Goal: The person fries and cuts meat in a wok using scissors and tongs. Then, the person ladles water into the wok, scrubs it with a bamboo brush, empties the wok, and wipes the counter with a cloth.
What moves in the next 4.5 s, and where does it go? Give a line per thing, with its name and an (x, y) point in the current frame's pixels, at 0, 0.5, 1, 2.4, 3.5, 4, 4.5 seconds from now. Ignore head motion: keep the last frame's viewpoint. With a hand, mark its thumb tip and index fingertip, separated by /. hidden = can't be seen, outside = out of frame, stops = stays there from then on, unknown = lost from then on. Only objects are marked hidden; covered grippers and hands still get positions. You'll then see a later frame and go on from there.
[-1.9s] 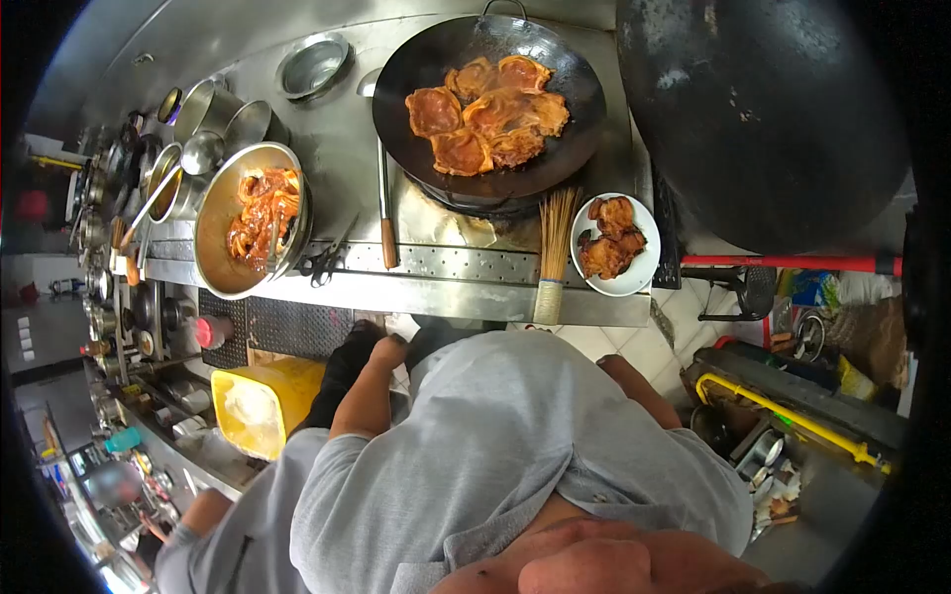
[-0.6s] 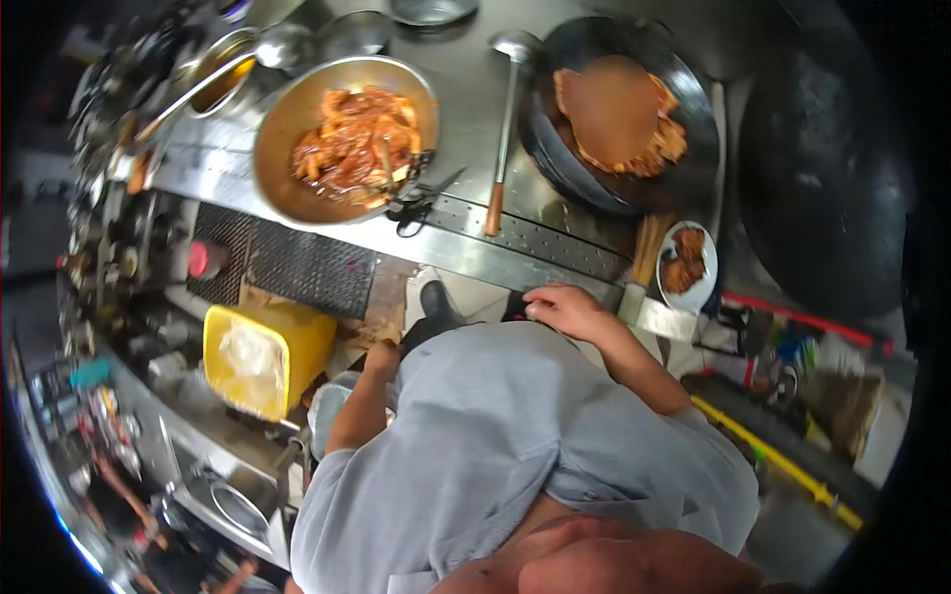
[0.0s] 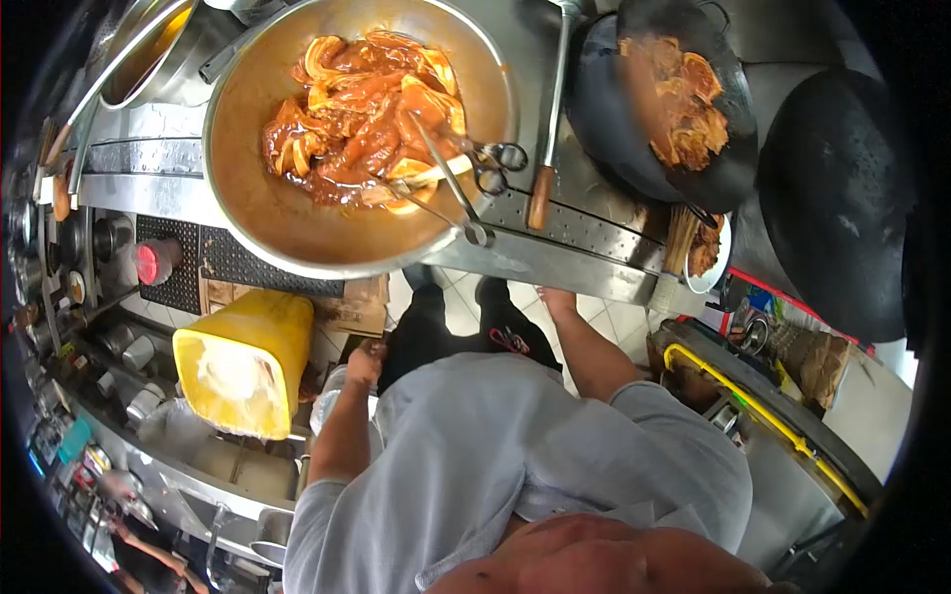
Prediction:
metal tongs: (446, 200) (446, 200) (446, 200) (446, 200) (446, 200) (446, 200) (451, 173)
left hand: (384, 347)/(377, 347) (375, 346)/(367, 347) (376, 333)/(370, 323) (396, 325)/(398, 306) (646, 234)/(658, 217) (619, 279)/(634, 272) (525, 260)/(511, 219)
right hand: (535, 279)/(542, 277) (520, 260)/(532, 253) (523, 257)/(530, 255) (589, 296)/(583, 279) (663, 287)/(655, 286) (645, 301)/(642, 286) (637, 295)/(630, 275)

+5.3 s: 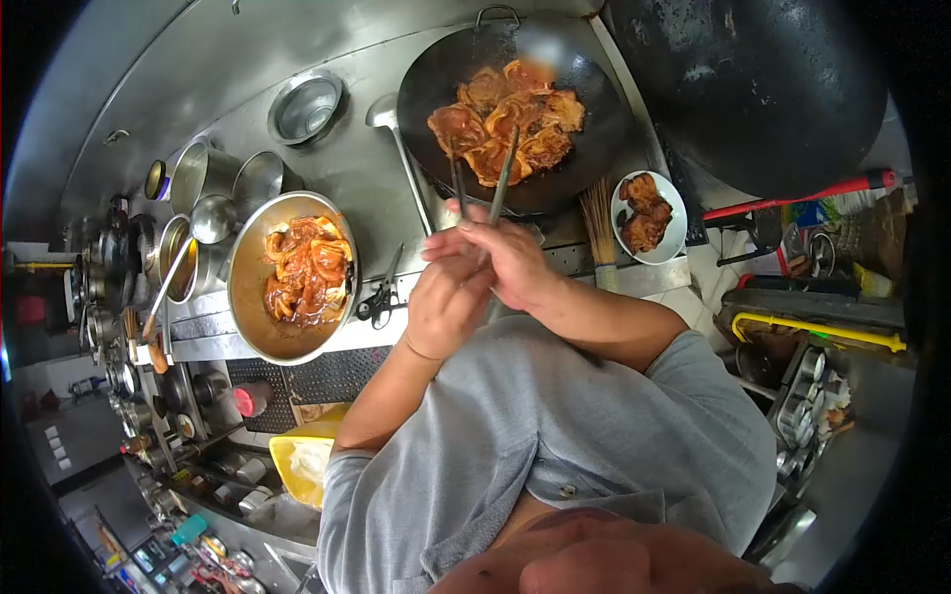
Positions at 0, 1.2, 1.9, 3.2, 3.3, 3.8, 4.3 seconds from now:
metal tongs: (483, 190) hidden hidden hidden hidden (510, 84) hidden
left hand: (480, 283)/(488, 271) (426, 387)/(424, 388) (433, 378)/(433, 380) (434, 379)/(433, 379) (433, 378)/(432, 379) stops
right hand: (468, 226)/(451, 206) (509, 112)/(511, 113) (504, 49)/(510, 47) (512, 99)/(512, 96) (510, 101)/(511, 99) (529, 89)/(521, 74) (541, 99)/(542, 101)

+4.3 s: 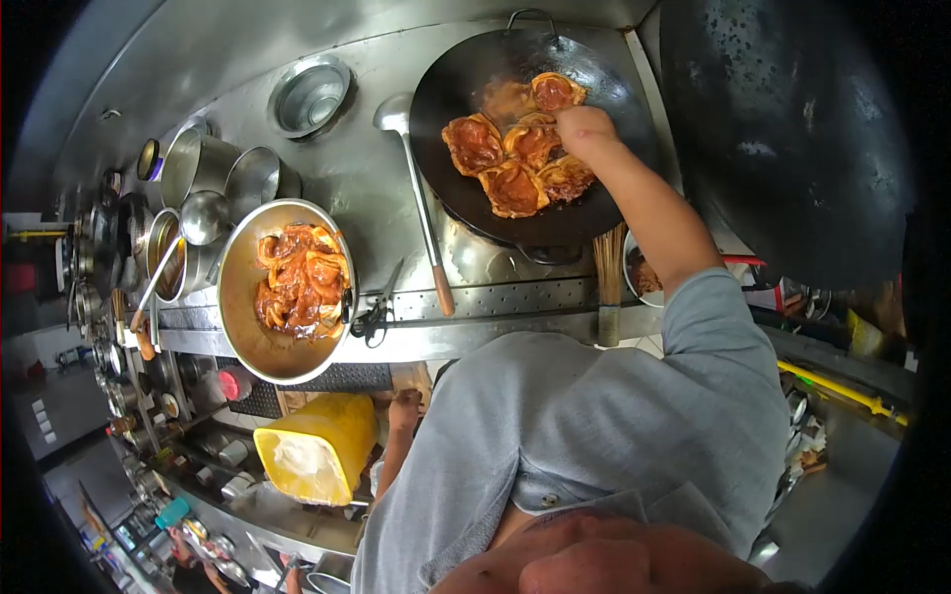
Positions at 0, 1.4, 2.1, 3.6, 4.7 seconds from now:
metal tongs: hidden (619, 158) (630, 143) (332, 405) (450, 241)
large black-handled scissors: (377, 309) (377, 309) (377, 309) (396, 308) (508, 229)
left hand: (419, 392)/(417, 391) (414, 385)/(412, 383) (418, 392)/(418, 388) (368, 385)/(362, 376) (506, 252)/(512, 232)
right hand: (571, 125)/(571, 127) (644, 176)/(643, 165) (650, 162)/(651, 159) (396, 328)/(407, 320) (516, 293)/(516, 251)

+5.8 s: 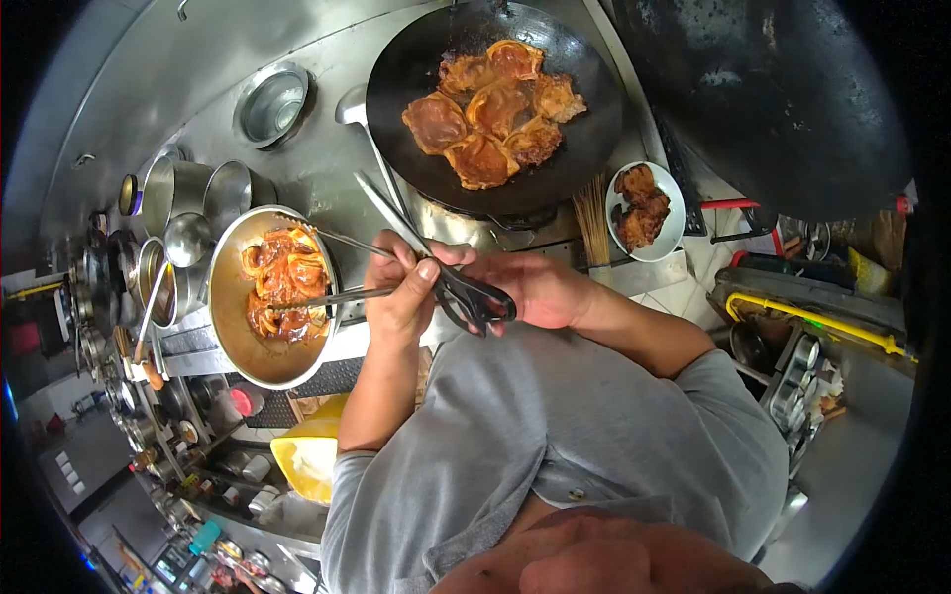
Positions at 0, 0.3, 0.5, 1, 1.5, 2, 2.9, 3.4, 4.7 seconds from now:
metal tongs: (342, 270) (359, 256) (352, 288) (371, 316) (367, 314) (366, 312) (381, 306) (379, 305) (384, 296)
large black-handled scissors: (434, 267) (470, 240) (566, 126) (573, 113) (570, 117) (576, 104) (546, 140) (549, 142) (529, 126)
dark seared meat slice: (533, 140) (533, 140) (533, 140) (533, 140) (533, 140) (533, 140) (527, 143) (528, 141) (505, 116)
left hand: (428, 267)/(407, 261) (431, 250)/(411, 246) (406, 278)/(389, 276) (406, 320)/(395, 318) (397, 318)/(388, 315) (394, 318)/(386, 318) (407, 317)/(399, 317) (406, 316)/(397, 316) (408, 308)/(400, 310)
right hand: (498, 260)/(467, 271) (505, 292)/(477, 245) (565, 160)/(568, 131) (558, 130)/(594, 124) (557, 139)/(589, 131) (573, 133)/(607, 124) (530, 154)/(573, 163) (534, 166)/(571, 165) (511, 145)/(545, 154)

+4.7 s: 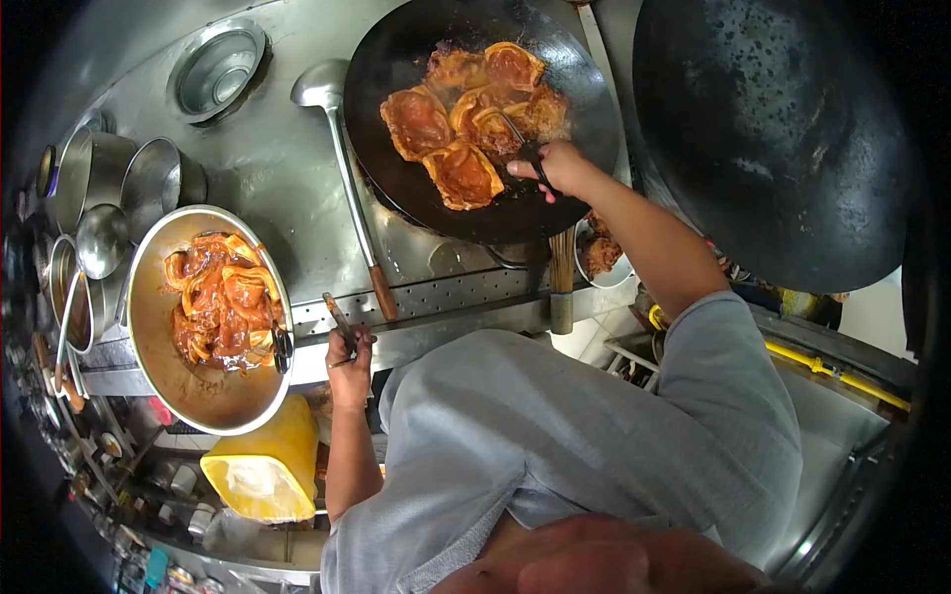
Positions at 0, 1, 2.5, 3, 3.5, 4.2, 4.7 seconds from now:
metal tongs: (340, 322) (344, 322) (335, 365) (325, 389) (333, 382) (216, 353) (415, 261)
large black-handled scissors: (528, 148) (564, 149) (382, 275) (252, 306) (281, 314) stops
black-handled kitchen scissors: (278, 350) (278, 350) (278, 350) (278, 350) (278, 350) (278, 350) (419, 214)
dark seared meat slice: (498, 129) (516, 155) stops
left hand: (368, 337)/(359, 339) (372, 339)/(363, 340) (356, 385)/(345, 388) (342, 413)/(331, 413) (345, 412)/(331, 408) (241, 391)/(228, 381) (488, 265)/(476, 265)
right hand: (507, 166)/(537, 180) (592, 154)/(591, 139) (407, 345)/(388, 307) (261, 325)/(267, 316) (277, 336)/(262, 310) (396, 348)/(378, 330) (511, 297)/(522, 244)

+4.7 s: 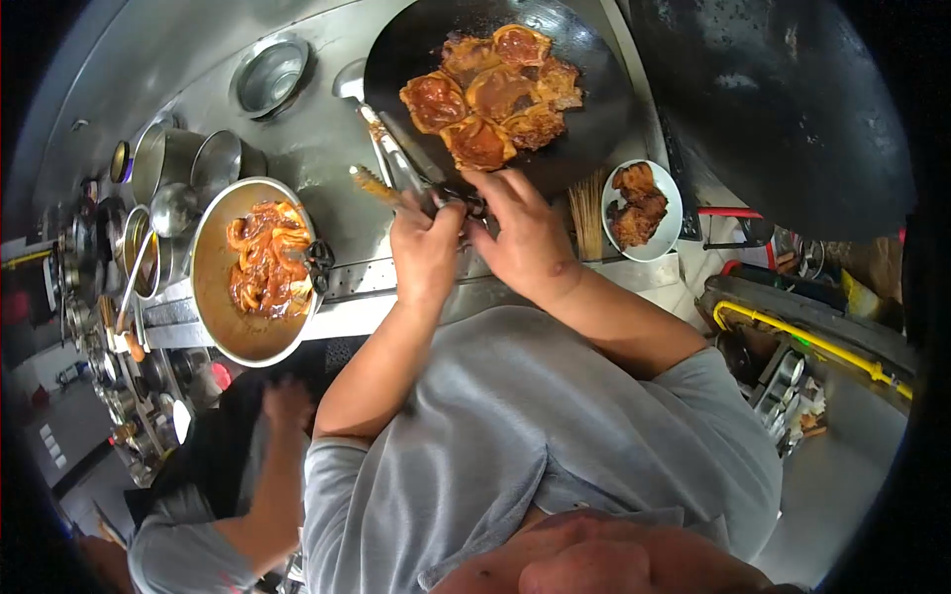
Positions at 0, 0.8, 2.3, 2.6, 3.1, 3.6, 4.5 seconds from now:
metal tongs: (389, 193) (362, 264) (377, 271) (376, 272) (380, 269) stops
black-handled kitchen scissors: (412, 166) (559, 128) (546, 135) (558, 138) (560, 141) (553, 133) (536, 123)
dark seared meat slice: (533, 126) (533, 126) (527, 120) (526, 122) (517, 117) (513, 115) (510, 112)
left hand: (454, 196)/(448, 200) (408, 262)/(406, 262) (411, 273)/(406, 273) (411, 277)/(405, 276) stops
right hand: (477, 226)/(475, 172) (539, 122)/(559, 149) (525, 150)/(566, 153) (539, 143)/(570, 157) (532, 133)/(557, 159) (530, 116)/(550, 147) (512, 113)/(531, 138)

